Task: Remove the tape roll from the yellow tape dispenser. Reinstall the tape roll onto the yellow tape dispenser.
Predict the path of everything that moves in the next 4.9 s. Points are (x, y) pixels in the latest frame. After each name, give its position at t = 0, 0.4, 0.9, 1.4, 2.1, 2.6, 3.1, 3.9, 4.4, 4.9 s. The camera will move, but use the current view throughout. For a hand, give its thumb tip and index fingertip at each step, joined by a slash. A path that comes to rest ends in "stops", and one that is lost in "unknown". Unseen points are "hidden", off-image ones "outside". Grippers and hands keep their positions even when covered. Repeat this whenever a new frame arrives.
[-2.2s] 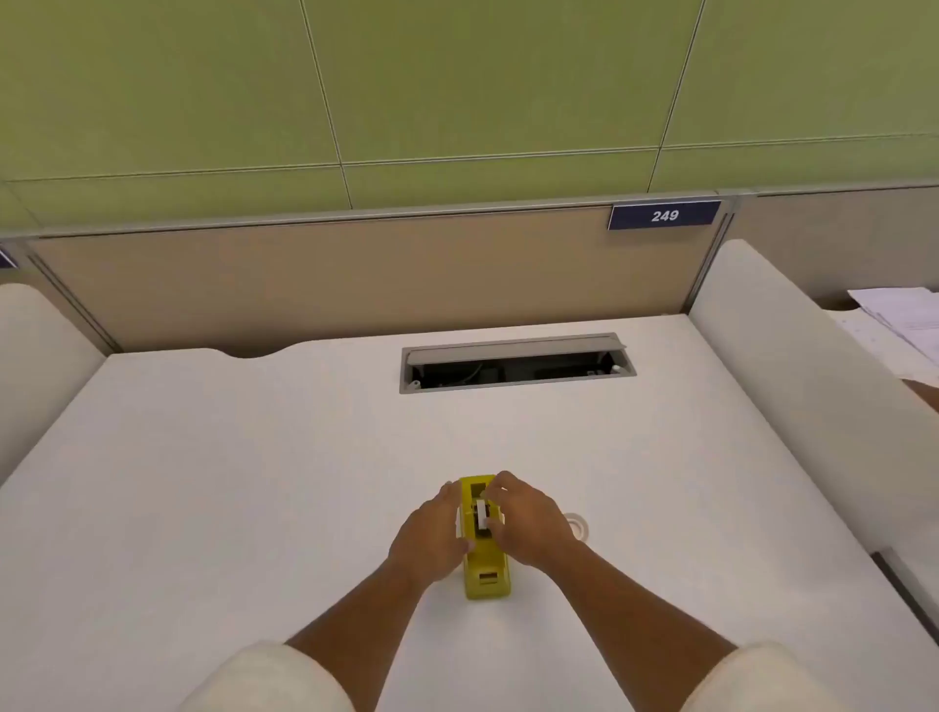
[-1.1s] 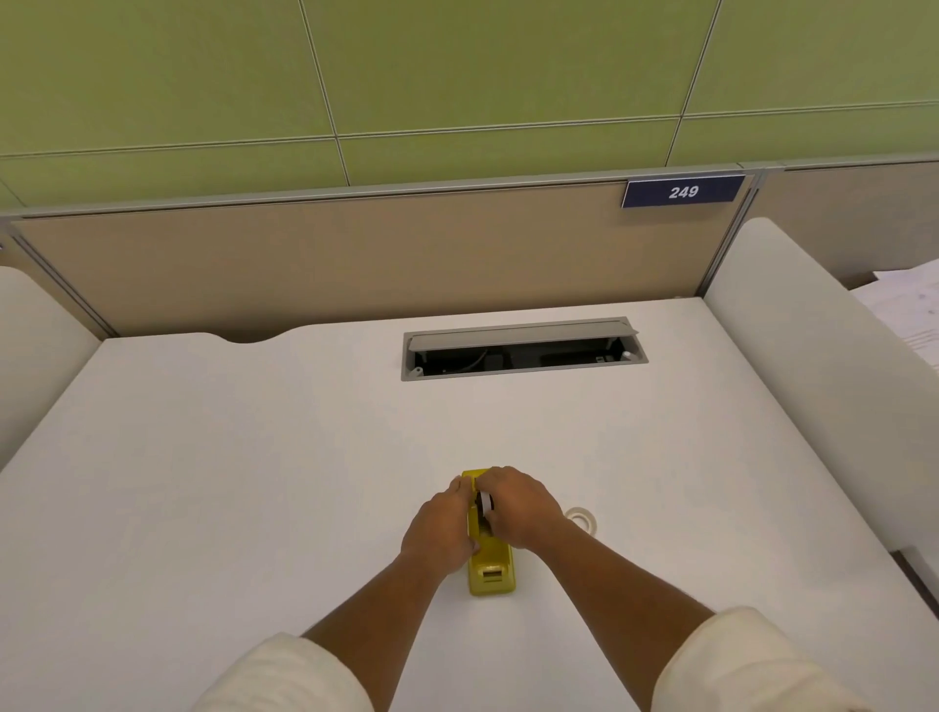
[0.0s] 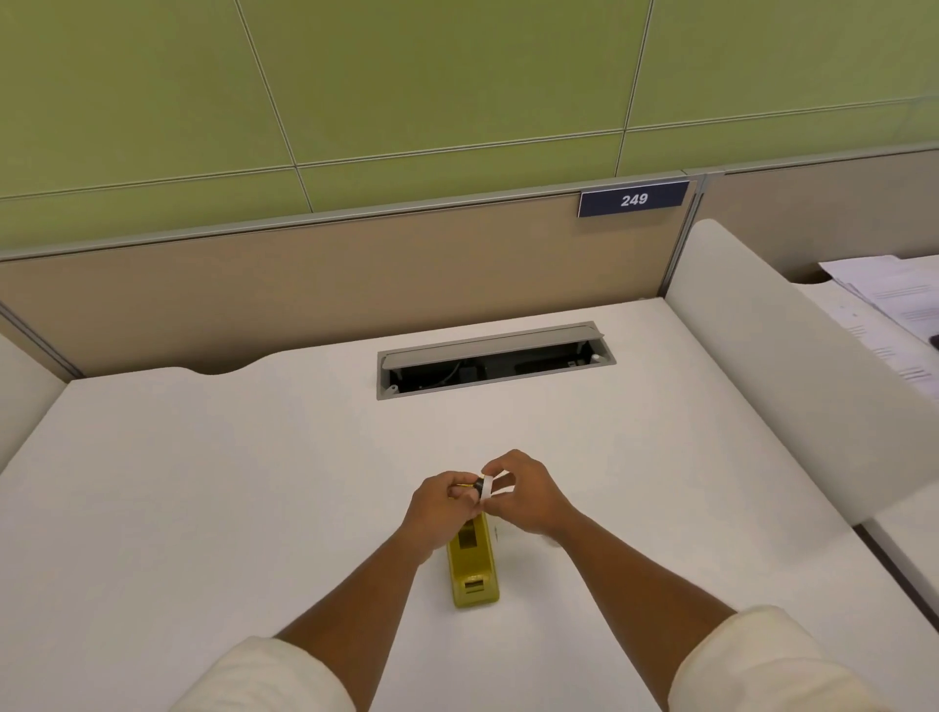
small white tape roll: (487, 487) (510, 478) (544, 470) (558, 491) stops
clear tape roll: (560, 526) (560, 526) (560, 526) (560, 526) (563, 525) (555, 517) (538, 478) (487, 471) (463, 479) (461, 508)
black tape spindle: (478, 484) (499, 476) (515, 474) (527, 479) (525, 483) (525, 487) (517, 474) (481, 469) (467, 487) (454, 504)
left hand: (469, 493)/(480, 484) (498, 475)/(505, 475) (512, 474)/(512, 467) (526, 481)/(520, 472) (524, 486)/(520, 477) (524, 488)/(521, 479) (513, 479)/(515, 468) (476, 472)/(485, 459) (451, 482)/(460, 469) (453, 520)/(457, 499)
right hand: (478, 508)/(485, 474) (508, 494)/(507, 463) (539, 481)/(545, 461) (559, 497)/(561, 478) (551, 556)/(567, 510) (549, 533)/(555, 494) (532, 497)/(536, 455) (481, 487)/(485, 450) (460, 493)/(459, 463) (463, 523)/(455, 492)

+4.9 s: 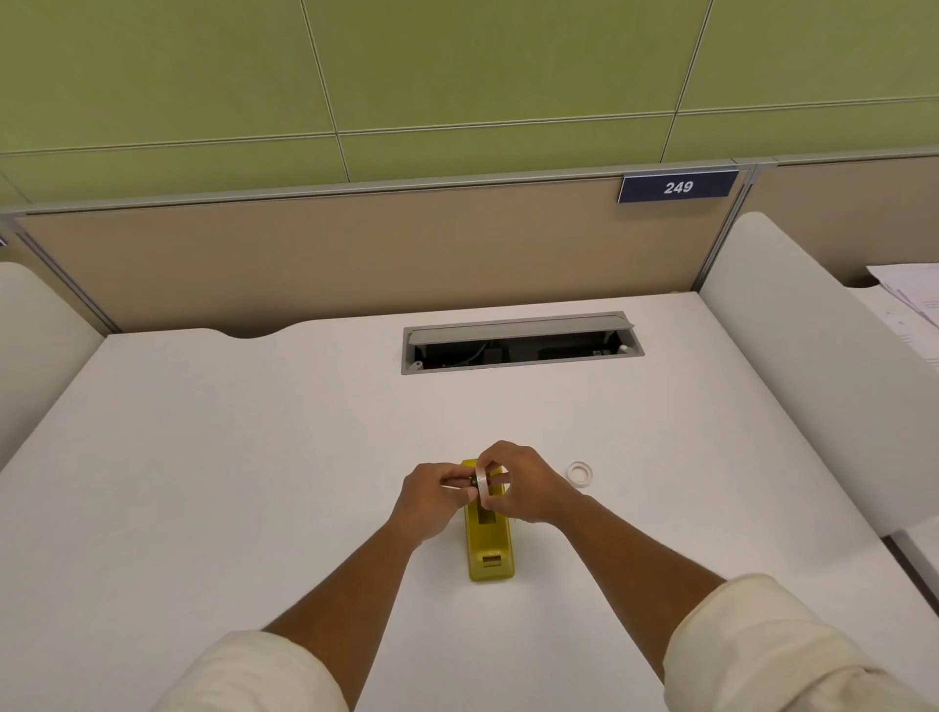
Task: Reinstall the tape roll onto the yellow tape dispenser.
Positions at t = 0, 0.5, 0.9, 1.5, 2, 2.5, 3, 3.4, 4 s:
left hand: (474, 495)/(478, 475) (479, 499)/(476, 477) (482, 498)/(479, 476) (479, 500)/(472, 472) (493, 515)/(486, 470) (494, 508)/(491, 472) stops
right hand: (484, 499)/(477, 469) (484, 505)/(477, 475) (488, 506)/(482, 478) (487, 502)/(481, 475) (490, 506)/(482, 481) (486, 486)/(482, 481) (488, 496)/(483, 493) (490, 496)/(483, 489) (493, 495)/(488, 494)

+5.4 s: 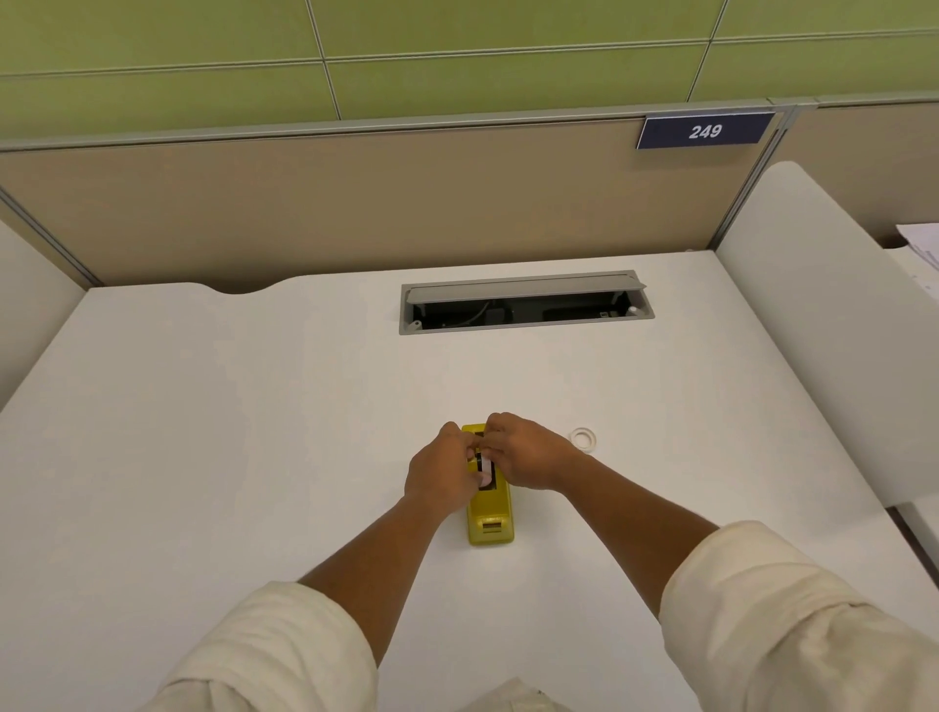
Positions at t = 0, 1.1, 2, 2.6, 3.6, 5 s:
left hand: (489, 474)/(477, 449) (488, 477)/(470, 452) (490, 479)/(473, 449) (488, 479)/(477, 449) (464, 481)/(464, 442) (465, 480)/(464, 445)
right hand: (490, 449)/(482, 451) (483, 447)/(483, 452) (490, 453)/(484, 456) (491, 451)/(488, 455) (496, 521)/(495, 524) (495, 520)/(495, 519)

